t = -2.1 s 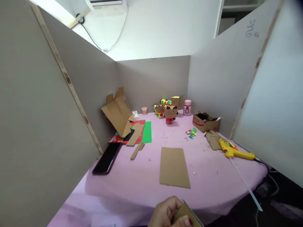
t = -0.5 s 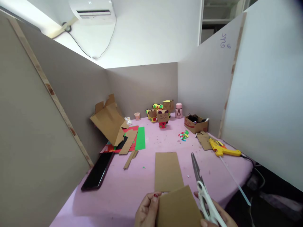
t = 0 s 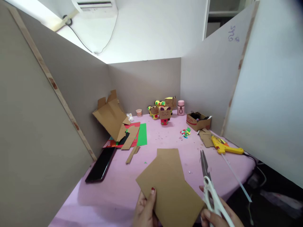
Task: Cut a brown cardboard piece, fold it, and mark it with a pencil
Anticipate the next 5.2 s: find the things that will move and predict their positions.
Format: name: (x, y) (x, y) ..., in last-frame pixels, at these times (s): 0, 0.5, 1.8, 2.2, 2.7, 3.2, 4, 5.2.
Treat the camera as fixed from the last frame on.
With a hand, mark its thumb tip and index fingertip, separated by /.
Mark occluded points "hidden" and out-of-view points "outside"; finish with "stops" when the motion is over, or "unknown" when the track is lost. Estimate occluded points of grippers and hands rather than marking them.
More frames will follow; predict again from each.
white-handled scissors: hidden hidden (181, 145) (182, 143) (180, 138) (168, 146) (169, 144) (169, 144)
brown cardboard rectangle: (169, 158) (169, 158) (158, 140) (149, 134) (158, 137) (145, 135) (155, 123) (167, 114)
brown cardboard piece with a ragged edge: (170, 191) hidden (168, 167) (169, 161) (169, 161) hidden hidden hidden
left hand: (157, 190)/(154, 181) (150, 182)/(148, 178) (155, 152)/(158, 146) (144, 136)/(145, 135) (150, 143)/(152, 139) (136, 140)/(134, 138) (148, 126)/(147, 125) (163, 121)/(159, 117)

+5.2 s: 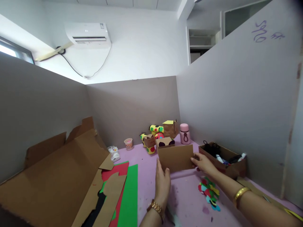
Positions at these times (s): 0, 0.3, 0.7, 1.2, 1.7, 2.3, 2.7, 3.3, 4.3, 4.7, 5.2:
brown cardboard rectangle: (176, 158) (176, 156) (175, 156) (175, 155) (175, 155) (174, 155) (177, 170) outside outside outside outside
left hand: (168, 168)/(160, 158) (168, 166)/(158, 158) (168, 165)/(158, 157) (168, 165)/(157, 157) (168, 164)/(157, 156) (169, 164)/(159, 153) (164, 173)/(162, 171) outside outside outside outside/(135, 226)
right hand: (189, 157)/(189, 159) (188, 154)/(188, 155) (187, 153)/(187, 154) (186, 152)/(186, 154) (186, 152)/(186, 154) (186, 152)/(186, 154) (190, 163)/(194, 168) outside outside outside outside

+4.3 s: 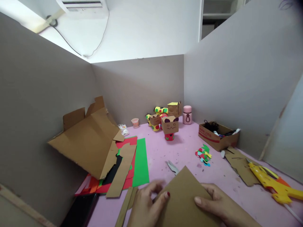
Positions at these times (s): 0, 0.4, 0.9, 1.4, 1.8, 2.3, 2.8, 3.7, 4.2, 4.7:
white-handled scissors: (173, 168) (173, 168) (195, 175) (205, 175) stops
brown cardboard rectangle: (186, 202) (160, 185) (158, 185) (163, 184) (166, 179) (170, 181) (168, 173) outside outside outside
left hand: (165, 187)/(161, 180) (148, 174)/(147, 176) (148, 176)/(147, 170) (151, 177)/(150, 171) (156, 179)/(152, 167) (159, 181)/(154, 168) (156, 180)/(154, 169) outside/(183, 218) unknown
right hand: (198, 196)/(188, 190) (199, 178)/(197, 183) (202, 185)/(194, 173) outside/(197, 226) outside outside (219, 207)/(211, 199) outside/(263, 220) unknown

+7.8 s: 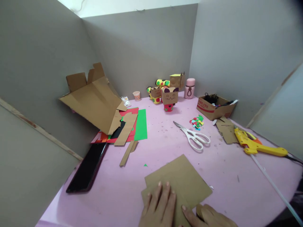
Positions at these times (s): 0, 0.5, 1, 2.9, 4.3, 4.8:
brown cardboard rectangle: (187, 180) (187, 180) hidden (175, 189) (172, 174) (169, 172)
brown cardboard piece with a ragged edge: (163, 199) (164, 197) (165, 197) (171, 194) (171, 177) (169, 176)
left hand: (174, 222)/(172, 194) (174, 218)/(175, 189) (172, 210)/(169, 181) (148, 193)/(150, 181) (151, 175)/(145, 165) unknown

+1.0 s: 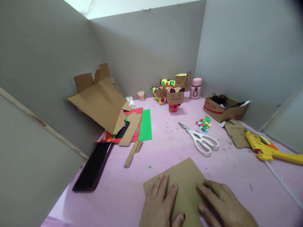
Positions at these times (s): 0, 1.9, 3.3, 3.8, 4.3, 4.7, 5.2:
brown cardboard rectangle: hidden (181, 194) (179, 177) (175, 175) (177, 165) (174, 142) (179, 136)
brown cardboard piece with a ragged edge: (170, 201) (177, 198) (178, 181) (175, 179) (177, 166) (172, 138) (165, 137)
left hand: (178, 216)/(175, 185) (154, 197)/(155, 183) (156, 178)/(150, 166) unknown

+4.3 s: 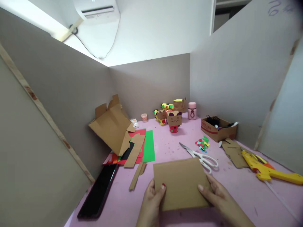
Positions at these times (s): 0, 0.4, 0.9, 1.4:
brown cardboard rectangle: (181, 184) (178, 161) (182, 156) (186, 151)
brown cardboard piece with a ragged edge: (181, 185) (175, 158) (169, 157) hidden
left hand: (165, 182)/(163, 173) (162, 156)/(162, 149) (153, 159)/(152, 157) unknown
right hand: (198, 181)/(193, 165) (190, 156)/(188, 154) unknown

